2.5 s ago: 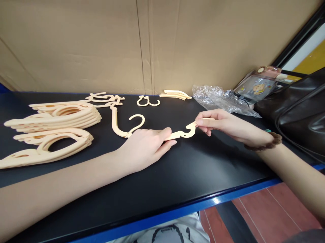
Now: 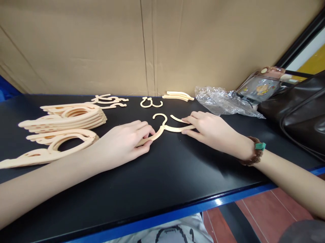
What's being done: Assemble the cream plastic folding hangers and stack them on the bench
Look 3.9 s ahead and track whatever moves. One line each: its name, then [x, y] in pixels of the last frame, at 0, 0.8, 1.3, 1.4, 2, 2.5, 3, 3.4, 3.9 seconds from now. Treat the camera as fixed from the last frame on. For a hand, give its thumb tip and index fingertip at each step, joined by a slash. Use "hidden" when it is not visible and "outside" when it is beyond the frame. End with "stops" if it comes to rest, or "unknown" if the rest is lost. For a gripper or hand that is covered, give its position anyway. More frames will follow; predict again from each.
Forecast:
cream folding hanger: [164, 128] [164, 127] [168, 128] [170, 133] [169, 139] [164, 136] [161, 135] [159, 138] [154, 148]
left hand: [150, 141]/[152, 140] [152, 141]/[153, 140] [151, 136]/[157, 135] [150, 135]/[157, 135] [147, 135]/[163, 130] [153, 139]/[160, 125] [157, 143]/[158, 121] [160, 149]/[160, 120] [160, 159]/[164, 137]
right hand: [184, 131]/[185, 124] [187, 129]/[185, 132] [192, 128]/[186, 133] [191, 128]/[183, 131] [181, 135]/[178, 133] [179, 150]/[171, 140] [176, 147]/[170, 134] [177, 146]/[164, 132] [177, 144]/[164, 138]

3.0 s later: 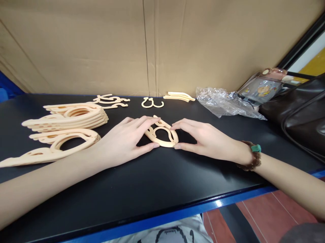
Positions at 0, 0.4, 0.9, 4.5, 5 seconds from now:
cream folding hanger: [162, 136] [160, 138] [155, 148] [45, 147] [45, 147]
cream hanger arm with hinge holes: hidden hidden hidden [136, 110] [161, 148]
left hand: [158, 144]/[159, 121] [161, 150]/[161, 121] [161, 160]/[165, 137] [133, 109]/[131, 116] [168, 159]/[177, 154]
right hand: [177, 148]/[171, 134] [178, 146]/[165, 133] [178, 145]/[165, 139] [179, 149]/[171, 145] [169, 127]/[165, 119]

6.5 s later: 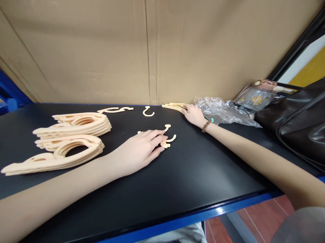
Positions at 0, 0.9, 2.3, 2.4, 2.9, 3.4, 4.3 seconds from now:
cream hanger arm with hinge holes: [160, 142] [159, 142] [154, 139] [153, 138] [154, 137] [155, 138] [152, 140]
pair of curved cream hanger bars: [175, 107] [179, 118] [163, 131] [163, 130] [156, 125] [150, 125] [151, 125]
left hand: [164, 148]/[168, 141] [164, 149]/[167, 141] [163, 143]/[160, 127] [162, 140]/[160, 128] [161, 142]/[161, 127] [161, 143]/[163, 135] [149, 144]/[158, 140]
right hand: [183, 109]/[183, 108] [182, 111]/[176, 110] [159, 132]/[158, 130] [159, 132]/[157, 130] [162, 126]/[160, 125] stops

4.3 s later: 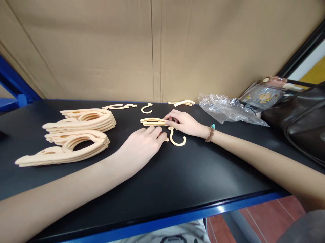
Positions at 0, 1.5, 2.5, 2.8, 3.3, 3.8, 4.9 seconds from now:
cream hanger hook: [176, 140] [176, 144] [180, 140] [173, 128] [174, 120] [167, 122] [170, 123]
cream hanger arm with hinge holes: [157, 136] [129, 131] stops
pair of curved cream hanger bars: [155, 122] [155, 121] [148, 122] stops
left hand: [153, 140]/[162, 136] [165, 149]/[173, 147] [172, 148]/[176, 150] [167, 137]/[169, 136] [163, 133]/[168, 122] [161, 133]/[161, 127] [158, 131]/[158, 128]
right hand: [165, 122]/[165, 123] [166, 123]/[164, 123] [168, 118]/[164, 118] [162, 135]/[166, 130] [167, 123]/[168, 124] [169, 118]/[166, 121] [166, 123]/[166, 122]

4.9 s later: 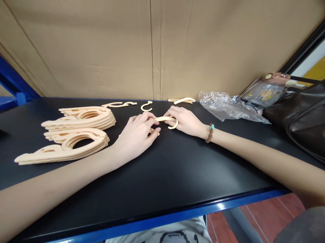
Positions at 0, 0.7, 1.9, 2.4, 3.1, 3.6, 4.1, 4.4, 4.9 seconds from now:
cream hanger hook: [170, 121] [173, 119] [175, 122] [174, 131] [176, 102] [176, 110] [175, 115] [165, 107] [166, 105]
cream hanger arm with hinge holes: [128, 129] [128, 129] [160, 125] [156, 132] [161, 126] [159, 131] [157, 132] stops
left hand: [158, 129]/[158, 126] [153, 115]/[161, 115] [161, 126]/[163, 126] [166, 135]/[159, 131] [163, 129]/[158, 128] [168, 132]/[155, 133] [165, 133]/[154, 136] stops
right hand: [166, 121]/[166, 120] [165, 118]/[165, 117] [168, 115]/[166, 120] [166, 125]/[167, 128] [175, 104]/[168, 109] [175, 110]/[170, 108] [171, 111]/[164, 109] [168, 112]/[169, 116] [167, 113]/[165, 116]

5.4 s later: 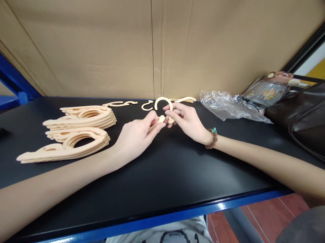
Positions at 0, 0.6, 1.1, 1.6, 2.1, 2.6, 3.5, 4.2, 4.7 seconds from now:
cream hanger hook: [167, 105] [168, 107] [169, 108] [169, 109] [168, 110] [167, 112] [166, 114] [166, 116] [166, 117]
cream hanger arm with hinge holes: [154, 126] [155, 122] [153, 128] [153, 129] [151, 131] [152, 133] [151, 135] [152, 138] [151, 139]
left hand: [163, 124]/[153, 129] [161, 122]/[155, 123] [163, 125]/[152, 131] [161, 126]/[152, 131] [164, 126]/[153, 132] [166, 128]/[156, 135] [167, 132]/[160, 134] [168, 135]/[161, 138] [169, 137]/[166, 137]
right hand: [166, 111]/[163, 110] [166, 111]/[166, 113] [165, 114]/[171, 115] [166, 114]/[166, 113] [164, 119]/[168, 119] [164, 122]/[169, 123] [162, 125]/[168, 125] [162, 127]/[167, 128] [162, 127]/[168, 129]

